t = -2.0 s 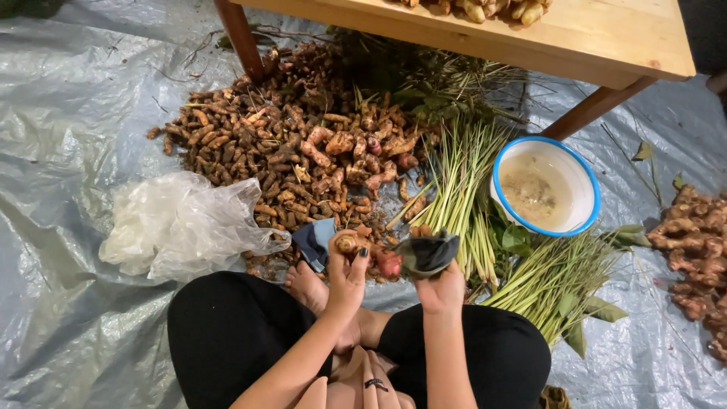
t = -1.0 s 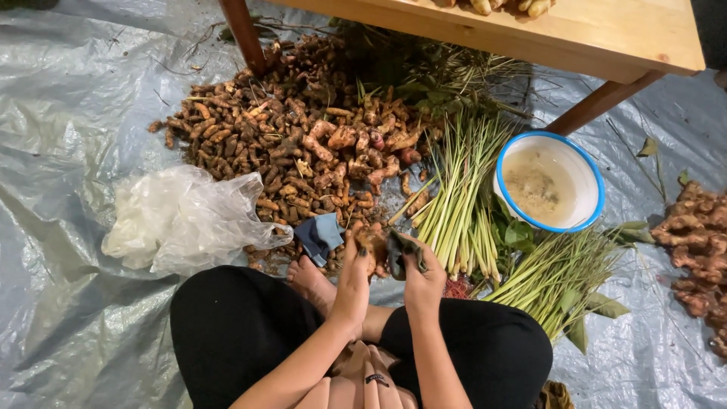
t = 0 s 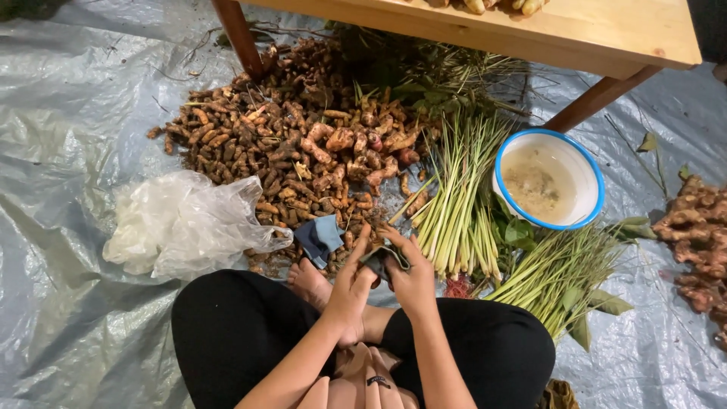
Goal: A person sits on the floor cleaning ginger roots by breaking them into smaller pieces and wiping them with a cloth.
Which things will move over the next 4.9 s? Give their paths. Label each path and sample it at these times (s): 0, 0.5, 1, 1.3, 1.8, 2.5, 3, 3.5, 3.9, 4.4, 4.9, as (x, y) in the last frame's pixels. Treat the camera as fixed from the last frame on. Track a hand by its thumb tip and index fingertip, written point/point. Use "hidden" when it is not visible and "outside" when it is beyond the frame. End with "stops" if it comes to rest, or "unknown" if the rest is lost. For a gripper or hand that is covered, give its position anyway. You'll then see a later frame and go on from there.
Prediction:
knobby ginger root with pink tip: (374, 254) (391, 265) (381, 253) (363, 248) (386, 293) (392, 264) (387, 243) (396, 249) (383, 244) (375, 235) (375, 234)
dark gray-green wiping cloth: (384, 261) (418, 247) (434, 255) (393, 258) (401, 263) (460, 247) (396, 276) (396, 289) (415, 266) (393, 281) (391, 283)
left hand: (375, 261)/(365, 217) (375, 272)/(376, 227) (363, 255)/(366, 223) (356, 249)/(355, 224) (385, 257)/(396, 267) (394, 258)/(395, 246) (385, 255)/(388, 241) (399, 265)/(392, 248) (378, 252)/(385, 231) (373, 251)/(380, 230) (370, 249)/(380, 229)
right hand: (387, 254)/(382, 230) (421, 232)/(418, 227) (452, 243)/(444, 225) (393, 260)/(398, 234) (415, 250)/(396, 249) (497, 251)/(481, 238) (393, 271)/(403, 247) (406, 254)/(402, 253) (428, 247)/(426, 225) (387, 243)/(388, 231) (387, 243)/(386, 237)

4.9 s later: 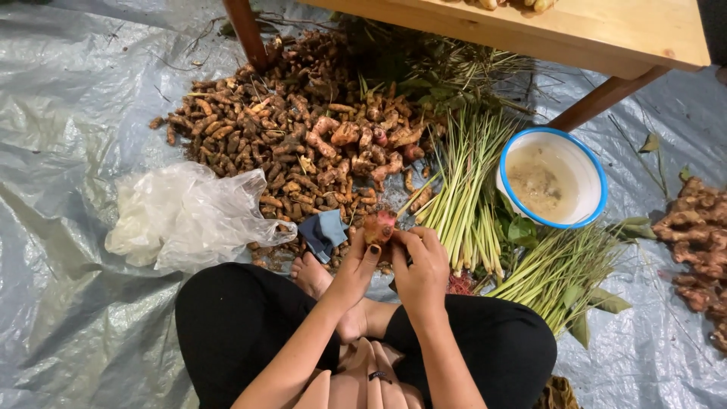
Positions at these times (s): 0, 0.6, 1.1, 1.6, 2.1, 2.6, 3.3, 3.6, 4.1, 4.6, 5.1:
knobby ginger root with pink tip: (381, 232) (382, 236) (376, 239) (371, 235) (367, 225) (375, 231) (384, 247) (376, 251) (385, 253) stops
dark gray-green wiping cloth: (396, 281) (400, 279) (413, 268) (414, 259) (386, 254) (389, 242) (437, 237) (392, 243) (408, 247) (411, 262) (423, 250)
left hand: (376, 246)/(385, 227) (375, 246)/(382, 225) (365, 235)/(367, 214) (361, 238)/(365, 216) (365, 226)/(357, 218) (367, 240)/(360, 219) (394, 261)/(380, 239) (386, 269)/(380, 251) (383, 259)/(386, 244) (381, 259)/(381, 242) (385, 253)/(378, 239)
right hand: (393, 240)/(393, 234) (394, 241)/(392, 241) (421, 230)/(417, 232) (428, 252)/(442, 228) (384, 252)/(383, 231) (395, 244)/(401, 223) (468, 234)/(463, 216) (388, 249)/(390, 215) (421, 228)/(424, 230) (413, 244)/(410, 230) (430, 249)/(441, 230)

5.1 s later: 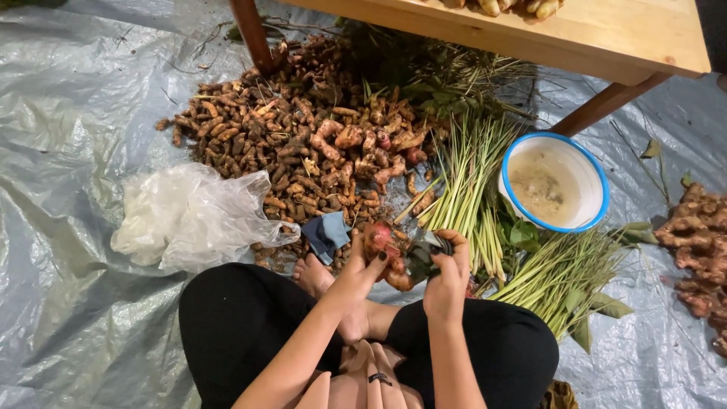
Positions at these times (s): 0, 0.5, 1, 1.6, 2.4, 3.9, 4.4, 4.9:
knobby ginger root with pink tip: (387, 252) (376, 256) (374, 259) (356, 245) (393, 246) (384, 240) (392, 248) (376, 236)
dark gray-green wiping cloth: (426, 253) (395, 263) (403, 266) (393, 276) (405, 222) (408, 235) (410, 256) (408, 239)
left hand: (388, 256)/(381, 242) (365, 240)/(377, 227) (362, 237)/(388, 239) (346, 220)/(360, 217) (361, 233)/(372, 223) (381, 261)/(383, 230) (374, 257)/(386, 232) (377, 232)/(356, 206)
right hand: (433, 252)/(443, 234) (393, 260)/(391, 241) (419, 256)/(422, 244) (404, 272)/(401, 253) (422, 228)/(415, 221) (399, 249)/(403, 222) (412, 248)/(400, 238) (402, 251)/(402, 232)

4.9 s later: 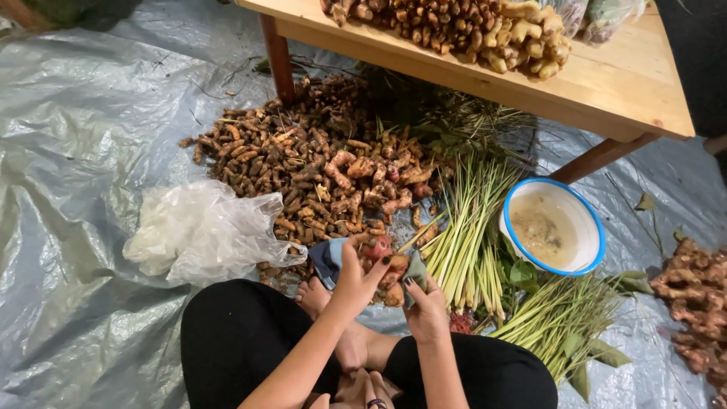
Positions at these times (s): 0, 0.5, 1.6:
knobby ginger root with pink tip: (386, 269) (391, 284) (386, 280)
dark gray-green wiping cloth: (415, 275) (435, 257) (414, 275)
left hand: (387, 266)/(369, 239) (381, 271)/(380, 255) (379, 263)/(392, 264)
right hand: (408, 287)/(409, 268) (439, 259)/(447, 252) (407, 281)/(406, 264)

